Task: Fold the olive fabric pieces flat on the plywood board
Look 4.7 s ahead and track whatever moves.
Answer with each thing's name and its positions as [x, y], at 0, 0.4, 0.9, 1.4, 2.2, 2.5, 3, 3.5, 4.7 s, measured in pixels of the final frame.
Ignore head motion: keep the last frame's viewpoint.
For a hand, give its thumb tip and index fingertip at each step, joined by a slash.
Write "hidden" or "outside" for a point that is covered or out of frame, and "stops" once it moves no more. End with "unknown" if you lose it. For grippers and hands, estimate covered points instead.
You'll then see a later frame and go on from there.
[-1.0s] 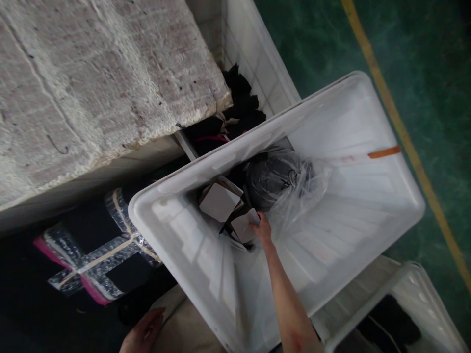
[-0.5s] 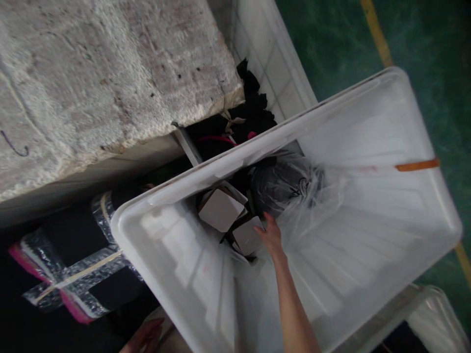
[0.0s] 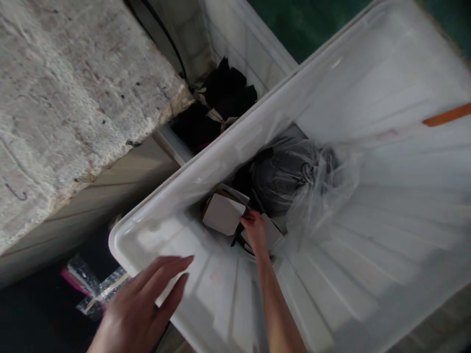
stack of olive fabric pieces with grey backing: [224, 213] [225, 211] [222, 210] [221, 209] [219, 208] [219, 208] [221, 208] [216, 210] outside
left hand: [192, 272]/[201, 257] [227, 224]/[226, 215] [231, 222]/[221, 213] [231, 221]/[220, 212] [226, 222]/[218, 212] [225, 222]/[219, 213] [226, 224]/[222, 212] [215, 228]/[213, 225] unknown
right hand: [241, 217]/[246, 213] [238, 217]/[243, 213] [241, 219]/[238, 215] [240, 218]/[236, 215] [238, 217]/[235, 215] [238, 218]/[235, 215] [235, 217]/[234, 215] [224, 220]/[225, 219] outside

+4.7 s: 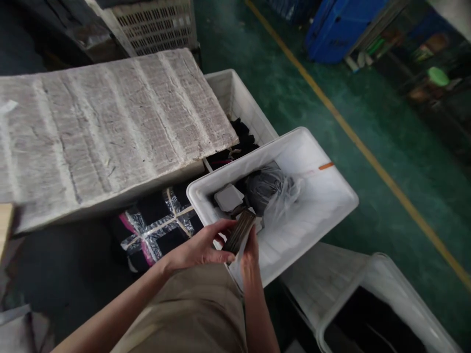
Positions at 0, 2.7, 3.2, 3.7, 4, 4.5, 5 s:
stack of olive fabric pieces with grey backing: [240, 233] [157, 275] [165, 261] [182, 264] [199, 261] [197, 245] [200, 237]
single olive fabric piece: hidden hidden hidden hidden [224, 231] [239, 200] [228, 196]
left hand: [234, 259]/[240, 225] [103, 323]/[101, 307] [125, 316]/[142, 279] [155, 287]/[172, 258] [183, 275]/[193, 253] [187, 249]/[185, 238] [190, 240]/[187, 229]
right hand: [248, 224]/[231, 222] [155, 289]/[175, 254] [189, 257]/[185, 240] [221, 253]/[202, 244] [235, 240]/[220, 240] [248, 201]/[243, 198] [234, 196]/[231, 195]

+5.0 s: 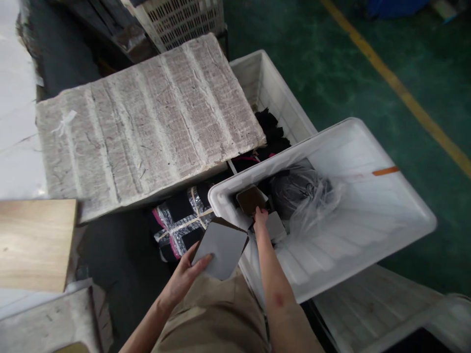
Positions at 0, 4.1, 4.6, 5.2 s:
stack of olive fabric pieces with grey backing: [220, 249] hidden hidden outside
single olive fabric piece: [251, 201] [254, 212] stops
left hand: [209, 255]/[207, 238] [243, 259]/[247, 252] [244, 259]/[247, 252] [298, 347]/[300, 300]

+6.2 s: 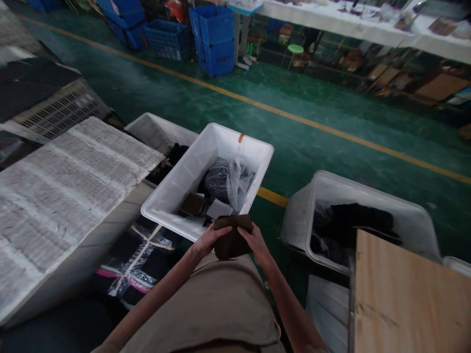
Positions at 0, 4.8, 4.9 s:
stack of olive fabric pieces with grey backing: [233, 236] [253, 220] [254, 220]
left hand: [231, 228]/[233, 222] [245, 217]/[242, 201] [246, 219]/[248, 204]

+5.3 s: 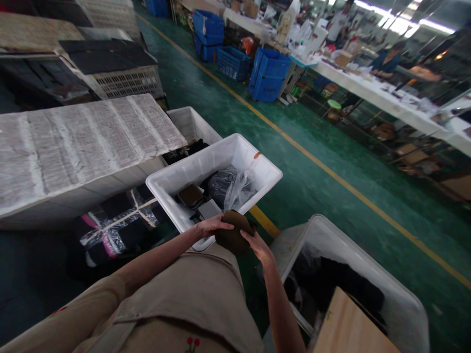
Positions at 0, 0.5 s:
left hand: [232, 228]/[238, 223] [236, 218]/[236, 218]

